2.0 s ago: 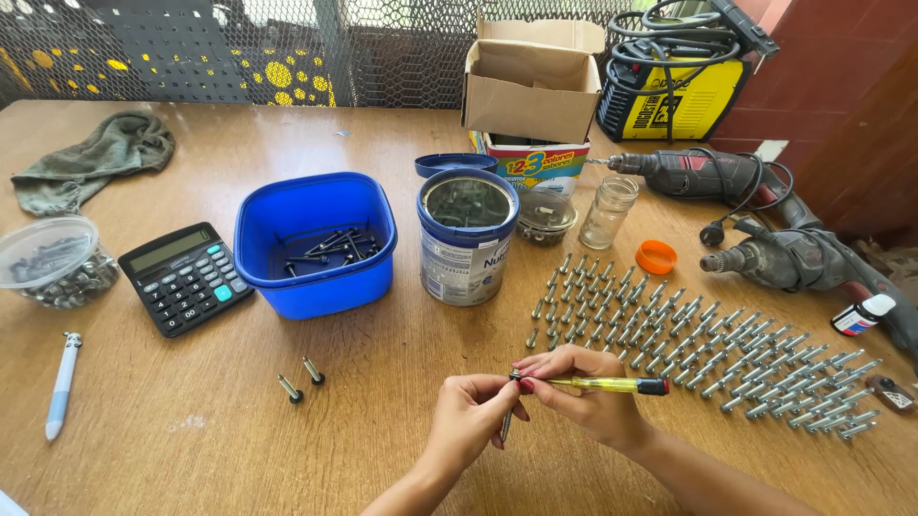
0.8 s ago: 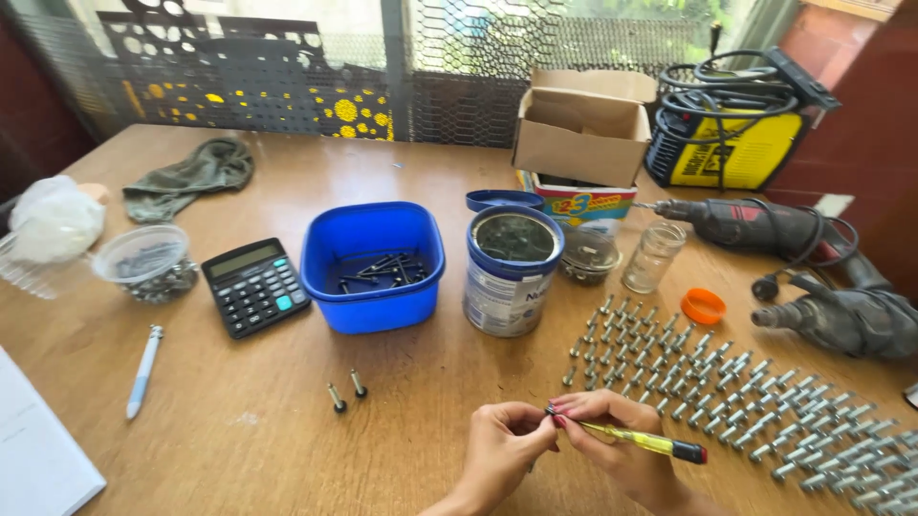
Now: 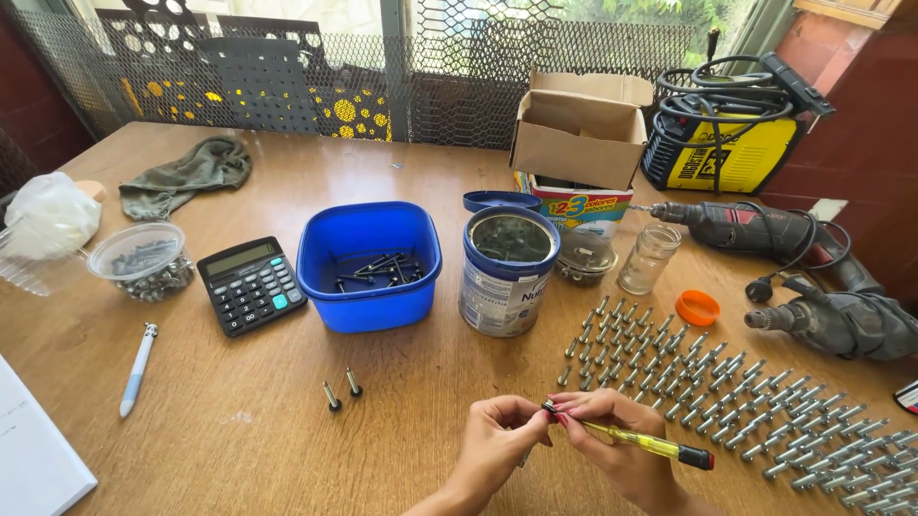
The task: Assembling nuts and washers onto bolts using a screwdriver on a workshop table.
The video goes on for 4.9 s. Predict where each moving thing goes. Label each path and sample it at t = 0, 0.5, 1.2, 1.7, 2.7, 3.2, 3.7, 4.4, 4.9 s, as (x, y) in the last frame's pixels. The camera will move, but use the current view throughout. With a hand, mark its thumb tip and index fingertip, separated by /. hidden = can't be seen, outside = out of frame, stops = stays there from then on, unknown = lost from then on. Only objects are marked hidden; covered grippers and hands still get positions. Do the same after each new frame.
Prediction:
metal bolt with black washer: (536, 434) (542, 419) (547, 441) (543, 439) (542, 439) (546, 418) (540, 434) stops
left hand: (550, 411)/(552, 426) (552, 420)/(550, 432) (549, 416)/(559, 444) (554, 417)/(564, 431) (555, 417)/(560, 431) (555, 420)/(554, 423) (551, 412)/(560, 429) stops

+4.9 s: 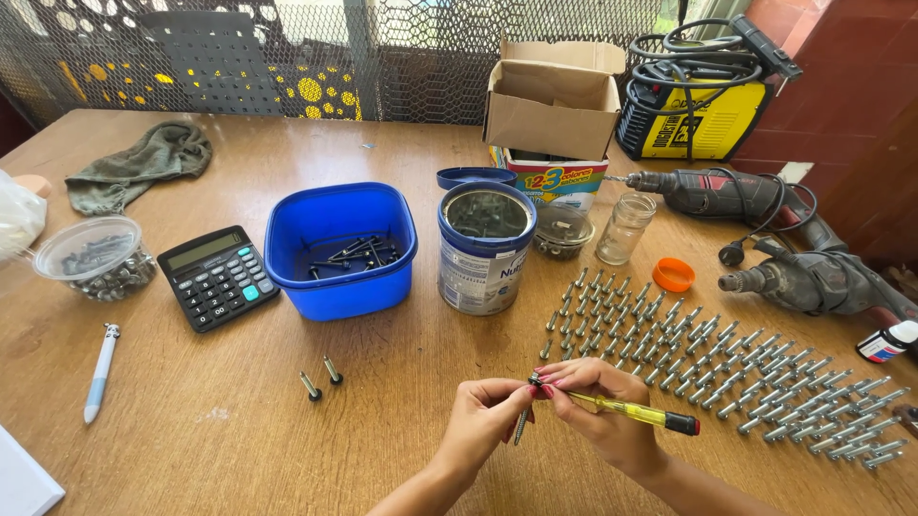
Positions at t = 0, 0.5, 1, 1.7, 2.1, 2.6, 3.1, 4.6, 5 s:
yellow screwdriver with black and red cap: (628, 410) (618, 411) (615, 387) (618, 378) (615, 382) (622, 375) (614, 387) (621, 374) (614, 378)
left hand: (534, 388)/(544, 403) (539, 397)/(541, 403) (538, 388)/(543, 405) (542, 394)/(551, 398) (552, 406)/(548, 413) (545, 399)/(560, 405) (550, 407)/(552, 413) (547, 402)/(558, 411) (546, 398)/(557, 410)

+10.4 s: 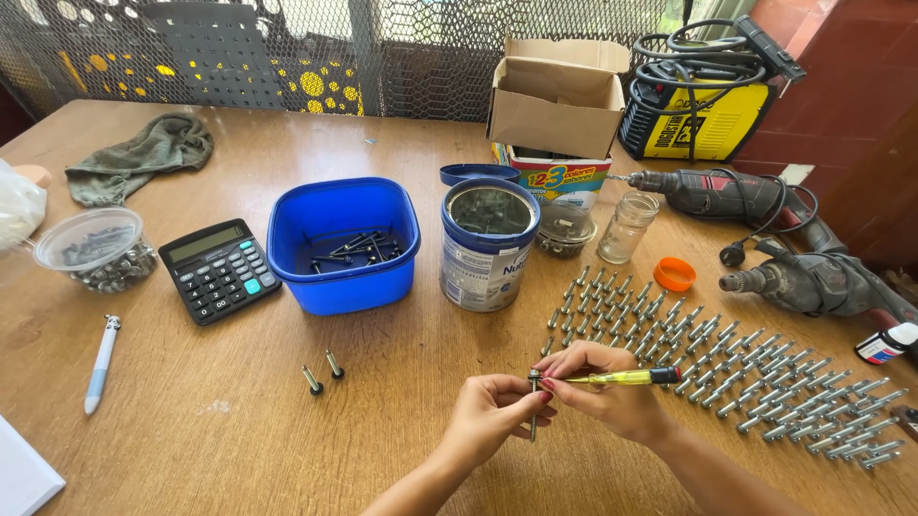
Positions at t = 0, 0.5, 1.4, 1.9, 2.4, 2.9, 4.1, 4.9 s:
yellow screwdriver with black and red cap: (615, 378) (616, 376) (613, 382) (619, 373) (613, 380) (620, 366) (577, 418) (579, 422)
metal bolt with black washer: (534, 406) (533, 406) (531, 410) (537, 406) (531, 407) (533, 401) (540, 390) (553, 406)
left hand: (547, 394)/(547, 400) (545, 393)/(542, 402) (551, 401)/(536, 407) (545, 392)/(551, 404) (551, 393)/(542, 408) (541, 389)/(554, 395) (551, 392)/(560, 367) (557, 406)/(573, 378)
right hand: (551, 387)/(554, 382) (549, 387)/(555, 383) (545, 393)/(551, 388) (552, 384)/(556, 381) (549, 389)/(554, 385) (555, 374)/(557, 368) (534, 395)/(535, 394) (541, 396)/(533, 393)

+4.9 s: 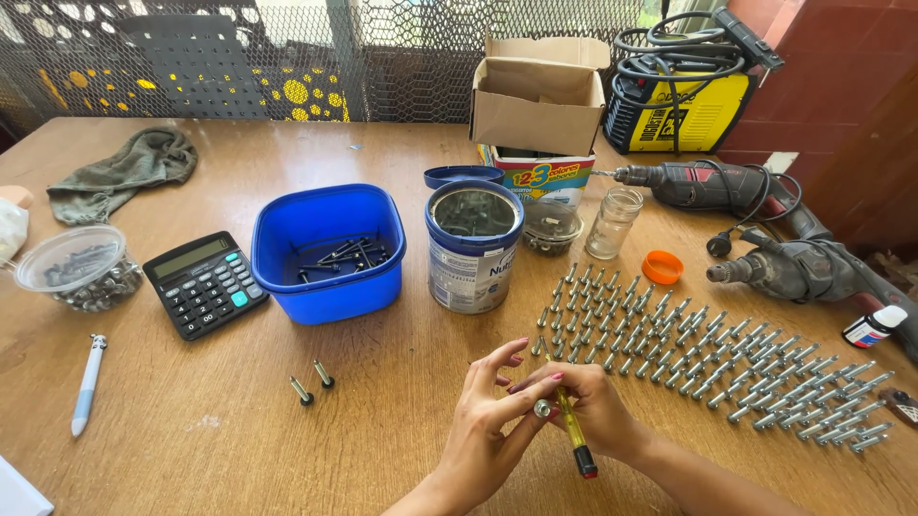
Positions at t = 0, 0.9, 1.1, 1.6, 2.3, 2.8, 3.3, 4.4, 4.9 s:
yellow screwdriver with black and red cap: (571, 423) (564, 421) (564, 420) (577, 381) (495, 225) (367, 374) (373, 372) (586, 449) (617, 402)
metal bolt with black washer: (542, 409) (523, 387) (518, 385) (530, 336) hidden hidden hidden hidden hidden
metal bolt with black washer: (323, 374) (323, 374) (323, 374) (323, 374) (323, 374) (323, 374) (341, 373) (495, 366) (515, 398)
left hand: (546, 408)/(561, 380) (530, 387)/(542, 363) (542, 395)/(535, 356) (542, 396)/(516, 346) (557, 430)/(549, 394) (565, 450)/(556, 435) (560, 434)/(540, 437) (493, 354)/(511, 345) (516, 376)/(541, 386)
right hand: (532, 397)/(524, 395) (519, 403)/(518, 388) (519, 409)/(520, 394) (529, 362)/(527, 349) (479, 221)/(483, 220) (331, 396)/(314, 340) (340, 371)/(349, 366) (545, 407)/(527, 389) (550, 375)/(543, 358)

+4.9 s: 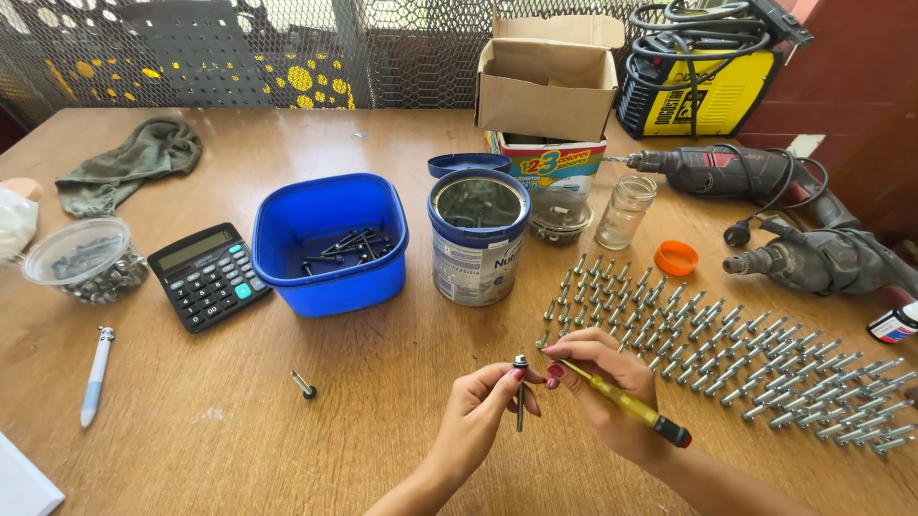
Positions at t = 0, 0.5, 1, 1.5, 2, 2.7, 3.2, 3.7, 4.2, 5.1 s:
yellow screwdriver with black and red cap: (624, 400) (617, 367) (610, 373) (613, 369) (611, 374) (621, 389) (616, 397) (624, 388) (616, 392) (626, 394)
left hand: (520, 371)/(545, 382) (521, 375)/(542, 400) (523, 377)/(543, 400) (522, 380)/(545, 398) (525, 380)/(546, 399) (531, 382)/(537, 424) (527, 386)/(528, 423) (525, 379)/(536, 394) stops
right hand: (555, 371)/(547, 354) (552, 378)/(544, 363) (548, 383)/(541, 371) (550, 383)/(543, 370) (546, 386)/(542, 372) (546, 390)/(549, 386) (541, 391)/(546, 390) (545, 388)/(549, 385) (541, 389)/(541, 382) (548, 387)/(549, 384)

